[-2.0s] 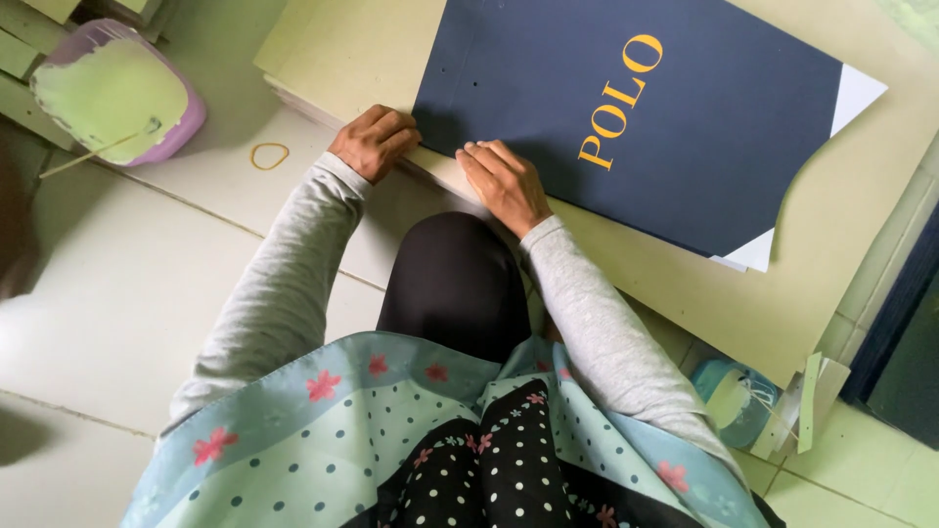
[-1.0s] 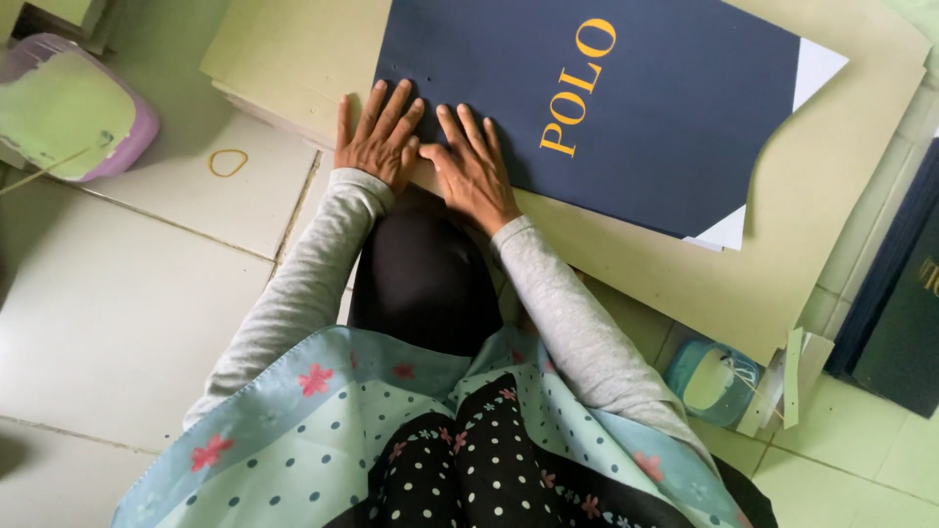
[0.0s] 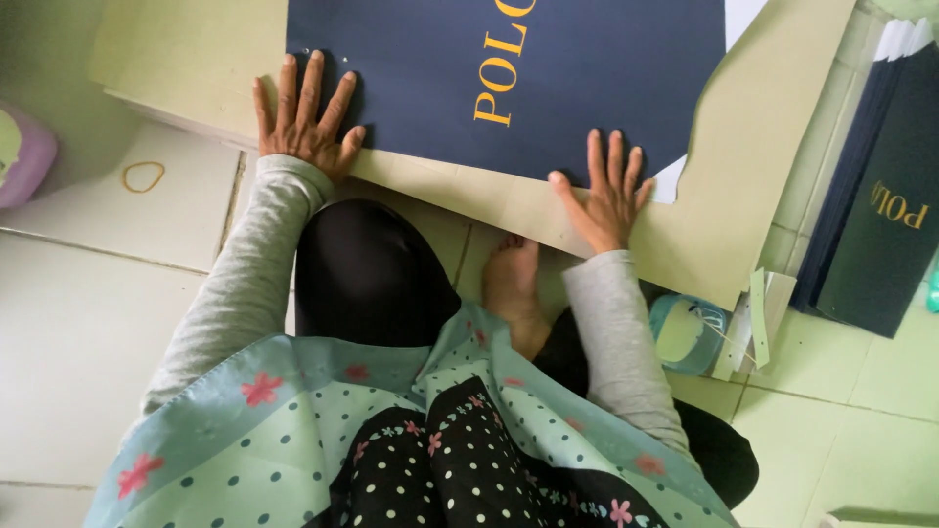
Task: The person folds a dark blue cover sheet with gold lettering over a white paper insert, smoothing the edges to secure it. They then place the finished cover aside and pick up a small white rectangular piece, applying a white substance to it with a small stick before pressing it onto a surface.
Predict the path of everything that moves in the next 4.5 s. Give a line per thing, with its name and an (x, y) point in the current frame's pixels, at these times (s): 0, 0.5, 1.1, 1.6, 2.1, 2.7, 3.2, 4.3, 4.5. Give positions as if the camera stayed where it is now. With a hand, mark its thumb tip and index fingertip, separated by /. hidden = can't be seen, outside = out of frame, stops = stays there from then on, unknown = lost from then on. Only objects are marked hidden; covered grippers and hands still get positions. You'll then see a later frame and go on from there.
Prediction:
left hand: (365, 134)/(352, 72) (465, 184)/(483, 108) (512, 176)/(540, 133) (512, 178)/(538, 142) (546, 172)/(560, 126) (544, 173)/(558, 124) (542, 173)/(558, 124) (395, 145)/(385, 80) (394, 144)/(376, 74)
right hand: (556, 176)/(596, 132) (615, 186)/(643, 145) (619, 186)/(617, 190) (629, 183)/(615, 189) (625, 186)/(616, 188) (582, 155)/(591, 119) (553, 155)/(578, 117) (420, 140)/(424, 93) (412, 140)/(412, 96)

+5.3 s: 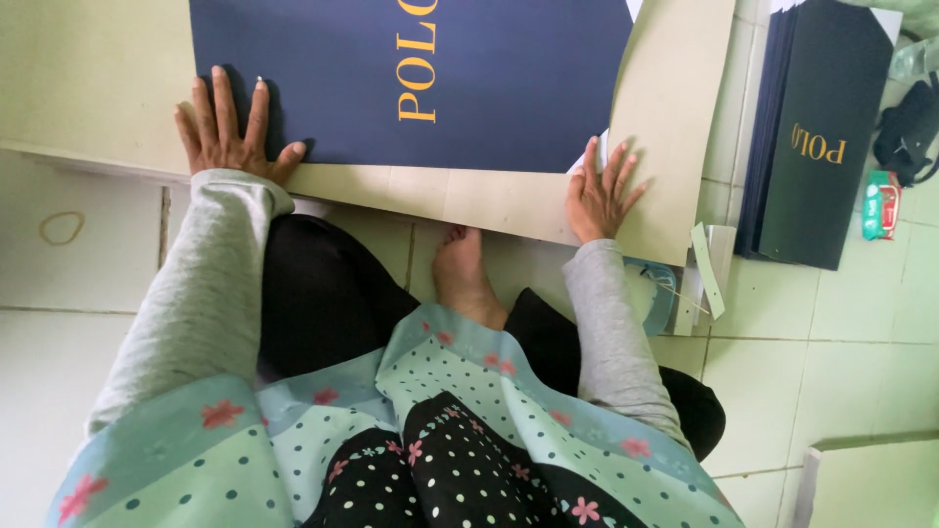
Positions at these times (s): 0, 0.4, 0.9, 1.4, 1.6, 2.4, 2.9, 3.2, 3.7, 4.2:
left hand: (306, 145)/(261, 84) (300, 147)/(257, 85) (246, 153)/(215, 98) (243, 163)/(218, 103) (237, 159)/(217, 96) (502, 172)/(506, 129) (499, 169)/(503, 129) (500, 162)/(502, 126) (498, 169)/(507, 137) (514, 179)/(535, 159)
right hand: (581, 171)/(596, 136) (395, 165)/(385, 123) (388, 161)/(375, 120) (436, 164)/(433, 124) (547, 175)/(557, 140) (594, 167)/(587, 164) (590, 171)/(585, 162) (586, 173)/(583, 157) (608, 167)/(582, 179) (587, 177)/(576, 185)

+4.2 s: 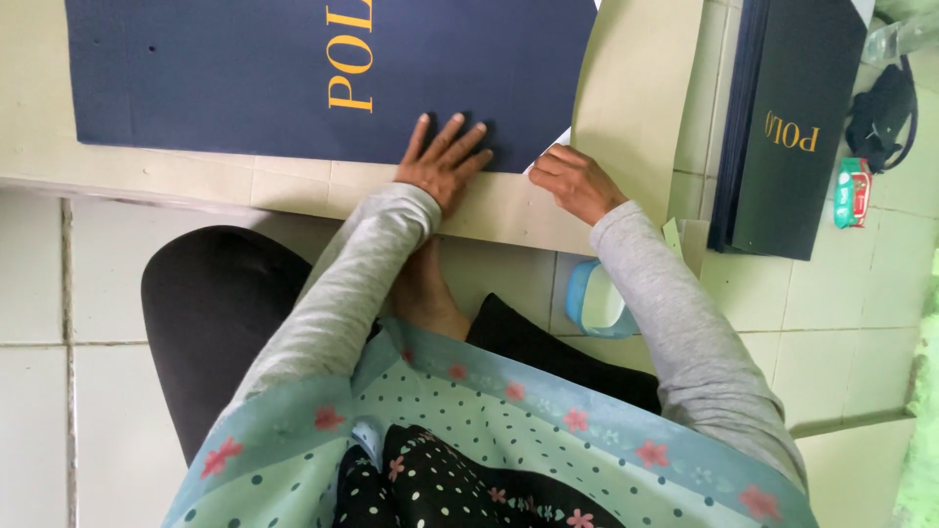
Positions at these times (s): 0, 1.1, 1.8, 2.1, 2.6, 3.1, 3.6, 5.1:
navy POLO paper bag: (332, 56) (329, 45) (287, 83) (293, 87) (302, 92) (294, 91) (290, 83) (337, 81)
left hand: (467, 177)/(489, 155) (483, 200)/(507, 171) (452, 78)/(448, 19) (450, 78)/(442, 19) (392, 42)/outside outside outside (94, 167)/(71, 139)
right hand: (545, 172)/(533, 182) (515, 158)/(518, 123) (486, 215)/(496, 178) (487, 208)/(494, 172) (450, 55)/(465, 12) (515, 47)/(543, 16) (273, 6)/outside (474, 248)/(472, 239)

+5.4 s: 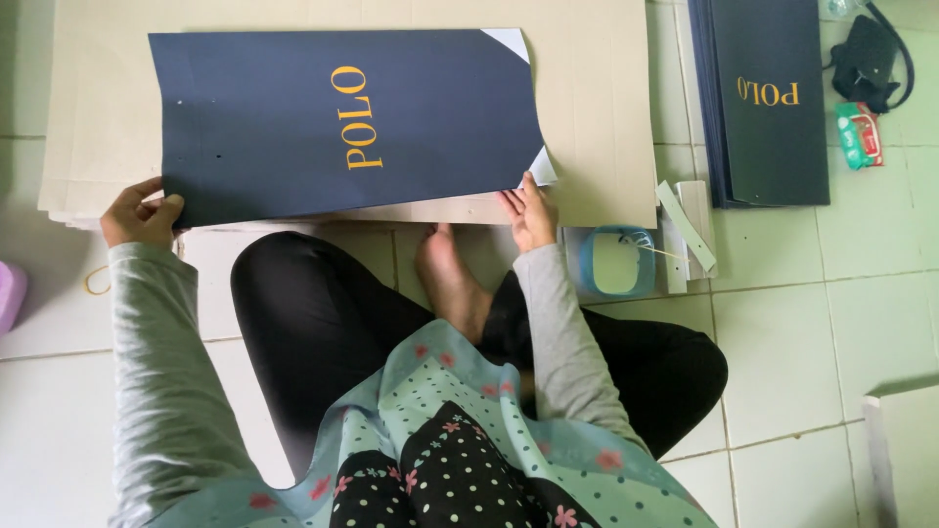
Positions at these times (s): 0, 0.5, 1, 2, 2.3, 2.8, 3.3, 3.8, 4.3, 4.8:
navy POLO paper bag: (349, 123) (349, 121) (448, 110) (600, 170) (626, 180) (702, 160) (837, 101) (796, 92) (782, 87) (792, 82)
left hand: (177, 199)/(166, 183) (182, 208)/(172, 190) (353, 222)/(326, 204) (484, 256)/(476, 235) (575, 298)/(562, 272) (622, 164)/(615, 136) (751, 110)/(746, 81) (716, 127)/(707, 116) (730, 128)/(698, 123) (754, 137)/(711, 164)
right hand: (527, 174)/(522, 178) (520, 175)/(525, 178) (471, 190)/(497, 167) (742, 316)/(704, 270) (657, 292)/(659, 277) (718, 280)/(768, 268) (812, 228)/(854, 250) (795, 173)/(826, 188) (778, 174)/(781, 182) (776, 171)/(787, 186)

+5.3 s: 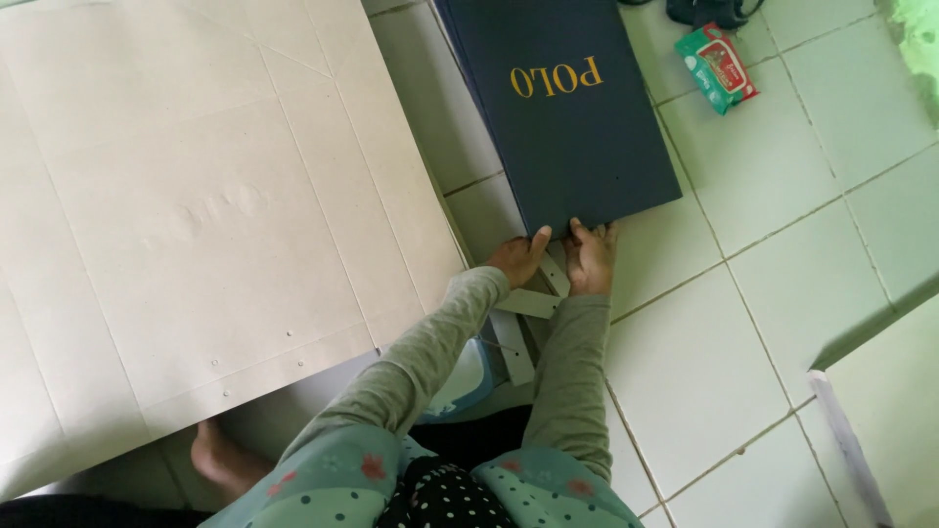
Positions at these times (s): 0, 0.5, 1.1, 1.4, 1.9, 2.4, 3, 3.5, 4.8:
navy POLO paper bag: (560, 85) (540, 82) (516, 101) (514, 89) (507, 99) (534, 192) stops
stack of navy POLO bags: (487, 117) (464, 113) (442, 137) (442, 127) (440, 135) (450, 201) stops
white cardboard strip with holes: (528, 304) (528, 304) (528, 304) (528, 304) (528, 304) (528, 304) (528, 304) (526, 297) (564, 297)
left hand: (551, 229)/(538, 255) (558, 260)/(533, 271) (513, 283)/(499, 260) (519, 231)/(476, 205) (521, 236)/(483, 219) (165, 443)/(138, 399) (146, 439)/(135, 396) (360, 369)/(361, 342) (516, 298)/(513, 274)
right hand: (571, 211)/(612, 206) (557, 215)/(596, 206) (533, 222)/(581, 214) (526, 222)/(596, 221) (532, 219)/(566, 221) (340, 346)/(328, 317) (303, 384)/(277, 370) (560, 324)/(566, 307) (617, 318)/(626, 316)

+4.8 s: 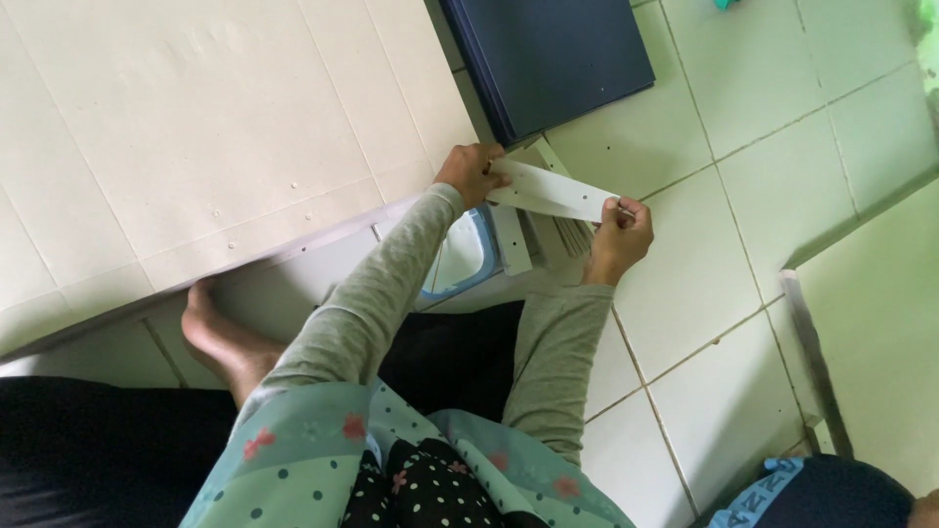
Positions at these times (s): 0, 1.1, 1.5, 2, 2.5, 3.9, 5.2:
white cardboard strip with holes: (558, 188) (468, 182) (240, 311) (289, 315) (287, 317) (292, 319) (308, 325)
white cardboard strip with holes: (531, 204) (553, 210) stops
small glue stick: (439, 264) (439, 264) (439, 264) (439, 264) (438, 252) (426, 290) (425, 294)
left hand: (512, 183)/(508, 160) (415, 235)/(412, 237) (259, 349)/(223, 303) (265, 328)/(270, 298) (263, 330)/(269, 300) (271, 331)/(276, 303) (311, 353)/(293, 306)
right hand: (611, 202)/(619, 200) (438, 212)/(442, 194) (273, 337)/(272, 336) (455, 273)/(432, 268) (445, 254)/(441, 253) (409, 288)/(425, 292) (439, 284)/(428, 278)

